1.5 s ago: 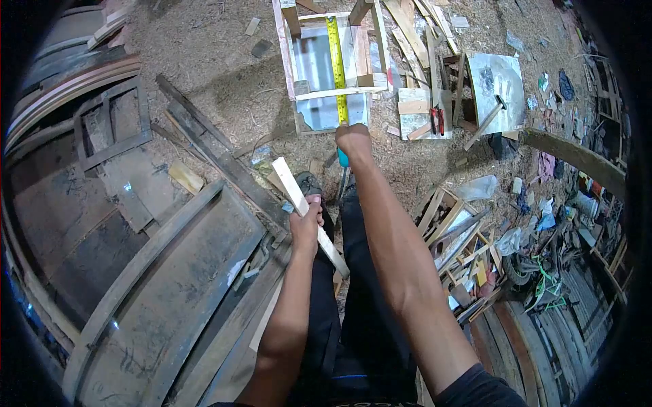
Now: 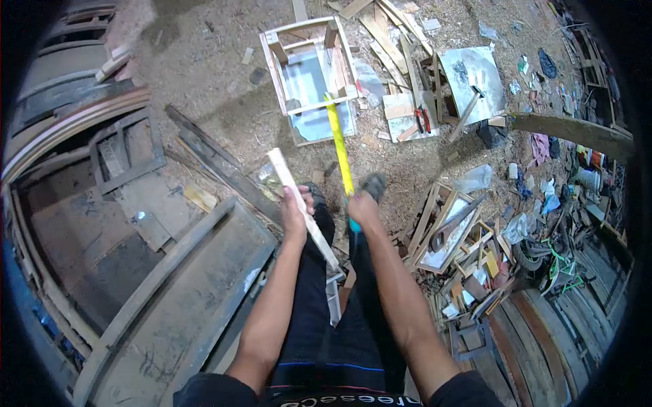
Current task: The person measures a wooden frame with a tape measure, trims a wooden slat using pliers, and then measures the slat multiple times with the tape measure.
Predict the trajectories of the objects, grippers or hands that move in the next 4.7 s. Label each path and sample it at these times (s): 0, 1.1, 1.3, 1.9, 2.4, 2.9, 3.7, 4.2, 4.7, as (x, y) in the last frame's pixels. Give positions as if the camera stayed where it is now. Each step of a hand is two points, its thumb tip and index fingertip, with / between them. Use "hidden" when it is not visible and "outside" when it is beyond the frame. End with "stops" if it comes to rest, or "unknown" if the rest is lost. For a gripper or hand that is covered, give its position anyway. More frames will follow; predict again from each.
yellow tape measure with teal case: (343, 163) (467, 179) (486, 177) (493, 162) (530, 166) (610, 232) hidden hidden hidden
pale wooden slat: (304, 212) (485, 169) (492, 169) (495, 161) (530, 162) (610, 229) hidden hidden hidden
left hand: (283, 189)/(305, 190) (488, 155)/(493, 164) (507, 162)/(501, 165) (498, 135)/(503, 149) (532, 128)/(536, 149) unknown
right hand: (350, 193)/(356, 199) (469, 225)/(465, 227) (478, 220)/(475, 220) (495, 211)/(493, 205) (533, 223)/(534, 213) (582, 300)/(579, 289) (588, 318)/(588, 307) (598, 322)/(599, 309) (597, 318)/(596, 307)

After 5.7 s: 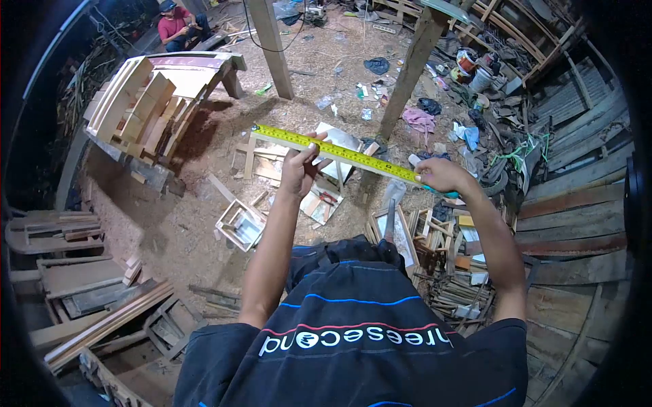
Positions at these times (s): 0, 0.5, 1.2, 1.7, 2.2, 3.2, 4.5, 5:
yellow tape measure with teal case: (348, 155) (344, 155) (344, 155) (343, 155) (353, 160) (354, 211) (349, 194) (346, 196)
pale wooden slat: (339, 159) (334, 159) (333, 159) (335, 159) (342, 179) (352, 229) (332, 192) (313, 181)
left hand: (313, 143)/(315, 135) (245, 134)/(274, 127) (237, 129)/(263, 129) (242, 127)/(263, 121) (296, 140)/(277, 115) (306, 210)/(313, 214) (269, 157)/(277, 153) (252, 137)/(269, 128)
right hand: (418, 179)/(418, 175) (415, 181)/(415, 176) (413, 179)/(414, 175) (416, 175)/(417, 171) (421, 177)/(422, 171) (401, 245)/(403, 244) (396, 224)/(400, 224) (374, 223)/(380, 226)

